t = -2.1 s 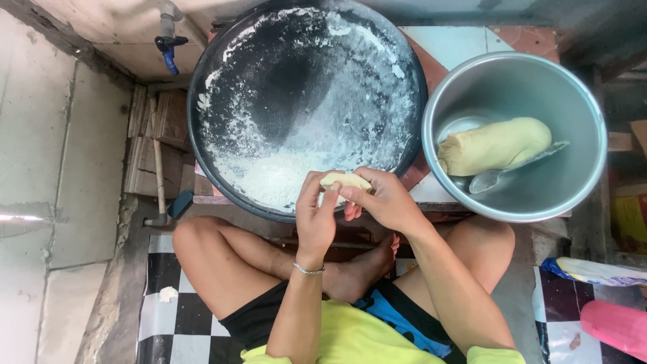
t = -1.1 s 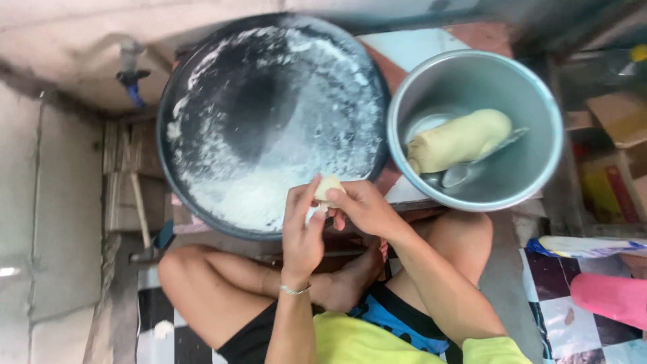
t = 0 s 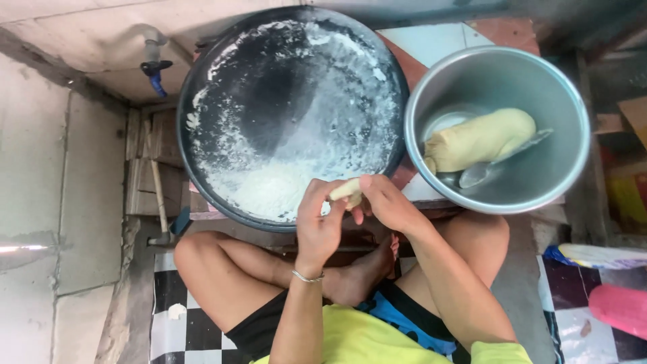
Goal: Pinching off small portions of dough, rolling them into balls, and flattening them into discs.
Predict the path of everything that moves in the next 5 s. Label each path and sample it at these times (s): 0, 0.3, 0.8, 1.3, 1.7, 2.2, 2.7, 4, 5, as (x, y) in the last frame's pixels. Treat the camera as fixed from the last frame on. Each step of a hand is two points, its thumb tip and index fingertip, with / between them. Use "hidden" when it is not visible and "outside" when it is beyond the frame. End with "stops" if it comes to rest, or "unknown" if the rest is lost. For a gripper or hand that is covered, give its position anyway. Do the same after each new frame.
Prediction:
small piece of pale dough: (346, 191) (337, 185) (322, 193) (328, 201) (328, 208) (312, 216) (346, 235) (345, 239) (337, 236)
left hand: (348, 196)/(352, 189) (339, 196)/(329, 167) (306, 191)/(289, 181) (308, 184)/(329, 196) (307, 188)/(337, 187) (264, 195)/(301, 209) (289, 200)/(336, 169) (293, 196)/(342, 174) (285, 200)/(325, 189)
right hand: (351, 174)/(347, 215) (339, 179)/(336, 198) (332, 190)/(330, 206) (326, 222)/(316, 176) (314, 207)/(346, 211) (324, 208)/(343, 205) (383, 212)/(337, 224) (381, 216)/(330, 208) (360, 233)/(315, 202)

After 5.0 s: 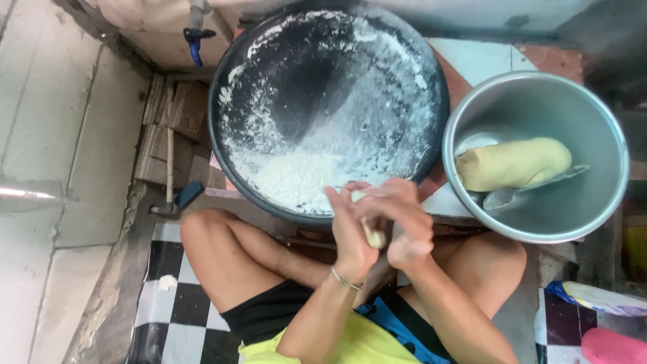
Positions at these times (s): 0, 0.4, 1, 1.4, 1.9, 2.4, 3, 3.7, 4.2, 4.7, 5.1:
small piece of pale dough: (374, 237) (382, 235) (389, 233) (361, 232) (384, 233) (380, 229) (376, 229) (371, 226) (379, 236) (379, 241) (365, 241)
left hand: (322, 189)/(364, 187) (347, 201)/(386, 180) (358, 188)/(397, 178) (313, 192)/(360, 194) (345, 194)/(387, 195) (343, 196)/(386, 169) (335, 187)/(385, 167) (329, 187)/(382, 175) (329, 193)/(378, 174) (330, 192)/(374, 174) (305, 199)/(356, 180)
right hand: (412, 239)/(361, 198) (386, 199)/(383, 173) (418, 218)/(384, 196) (388, 251)/(350, 205) (392, 185)/(392, 190) (404, 208)/(382, 189) (403, 215)/(375, 185) (382, 197)/(381, 170) (400, 209)/(364, 193) (440, 250)/(367, 233) (393, 250)/(349, 219)

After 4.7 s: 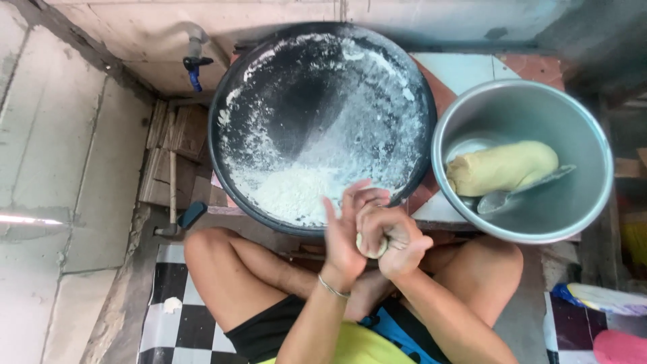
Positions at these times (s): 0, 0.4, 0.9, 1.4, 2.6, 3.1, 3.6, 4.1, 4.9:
small piece of pale dough: (371, 246) (358, 246) (355, 248) (361, 239) (380, 245) (374, 260) (369, 248) (367, 244) (365, 243)
left hand: (322, 202)/(365, 182) (299, 210)/(348, 188) (313, 207)/(363, 212) (324, 201)/(375, 201) (333, 194)/(379, 185) (311, 203)/(364, 188) (308, 213)/(362, 191) (324, 200)/(383, 204) (315, 207)/(365, 198)
right hand: (427, 249)/(359, 238) (382, 251)/(340, 225) (346, 225)/(345, 191) (369, 217)/(362, 192) (406, 232)/(366, 232) (408, 272)/(363, 261) (377, 227)/(359, 218) (373, 208)/(375, 182) (396, 241)/(353, 211)

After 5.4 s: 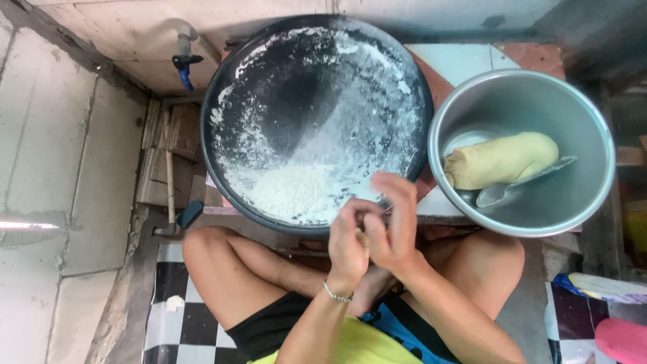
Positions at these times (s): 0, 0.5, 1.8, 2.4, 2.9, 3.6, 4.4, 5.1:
small piece of pale dough: (362, 241) (371, 235) (366, 252) (370, 254) (367, 246) (362, 238) (350, 252) (357, 243)
left hand: (335, 205)/(373, 204) (333, 216)/(379, 193) (318, 212)/(369, 202) (323, 208)/(371, 202) (323, 210)/(376, 195) (310, 226)/(371, 197) (296, 222)/(355, 192) (308, 208)/(350, 202)
right hand: (371, 213)/(368, 192) (381, 207)/(382, 179) (377, 231)/(365, 209) (375, 222)/(360, 206) (372, 213)/(368, 188) (361, 211)/(365, 184) (362, 259)/(336, 231) (396, 255)/(355, 224)

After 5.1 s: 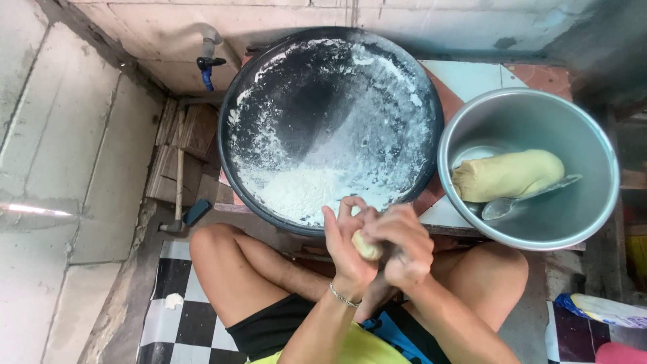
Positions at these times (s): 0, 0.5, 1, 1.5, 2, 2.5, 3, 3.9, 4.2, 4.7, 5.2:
small piece of pale dough: (367, 246) (377, 243) (386, 240) (385, 252) (378, 260) (373, 254) (381, 252) (355, 194) (369, 187) (360, 198) (366, 197)
left hand: (320, 209)/(361, 206) (384, 212)/(394, 243) (357, 198)/(393, 180) (340, 205)/(381, 187) (320, 213)/(368, 190) (323, 216)/(367, 200) (347, 204)/(376, 213) (328, 186)/(346, 158) (375, 198)/(364, 169) (359, 197)/(362, 188) (366, 196)/(369, 208)
right hand: (407, 258)/(366, 226) (394, 216)/(399, 187) (415, 228)/(399, 215) (434, 256)/(370, 241) (427, 281)/(370, 250) (401, 253)/(359, 234) (400, 218)/(373, 212) (346, 195)/(347, 185) (386, 168)/(364, 156) (366, 183)/(354, 179) (366, 186)/(372, 207)

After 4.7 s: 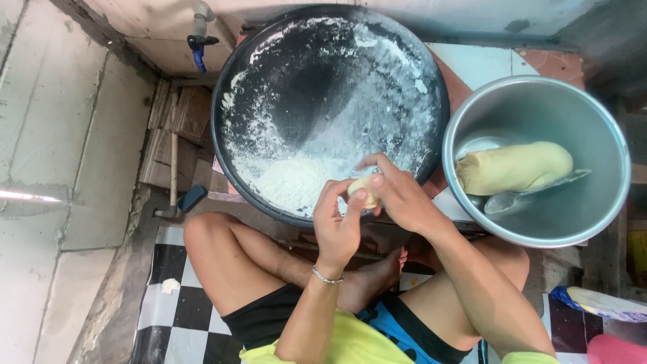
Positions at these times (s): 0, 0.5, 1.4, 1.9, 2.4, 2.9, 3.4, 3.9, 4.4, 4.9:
small piece of pale dough: (364, 192) (370, 191) (371, 185) (366, 190) (366, 189) (372, 193) (368, 208) (372, 204) (377, 194) (372, 195)
left hand: (363, 191)/(367, 181) (371, 190)/(373, 203) (366, 186)/(377, 204) (360, 192)/(373, 194) (356, 185)/(370, 196) (360, 190)/(366, 196) (359, 189)/(365, 207) (356, 185)/(367, 203) (364, 189)/(374, 199) (372, 196)/(371, 200)
right hand: (371, 176)/(357, 171) (370, 180)/(375, 202) (389, 166)/(388, 200) (375, 176)/(372, 200) (379, 170)/(369, 194) (383, 171)/(387, 202) (373, 179)/(379, 205) (376, 169)/(385, 195) (381, 165)/(390, 195) (375, 170)/(381, 191)

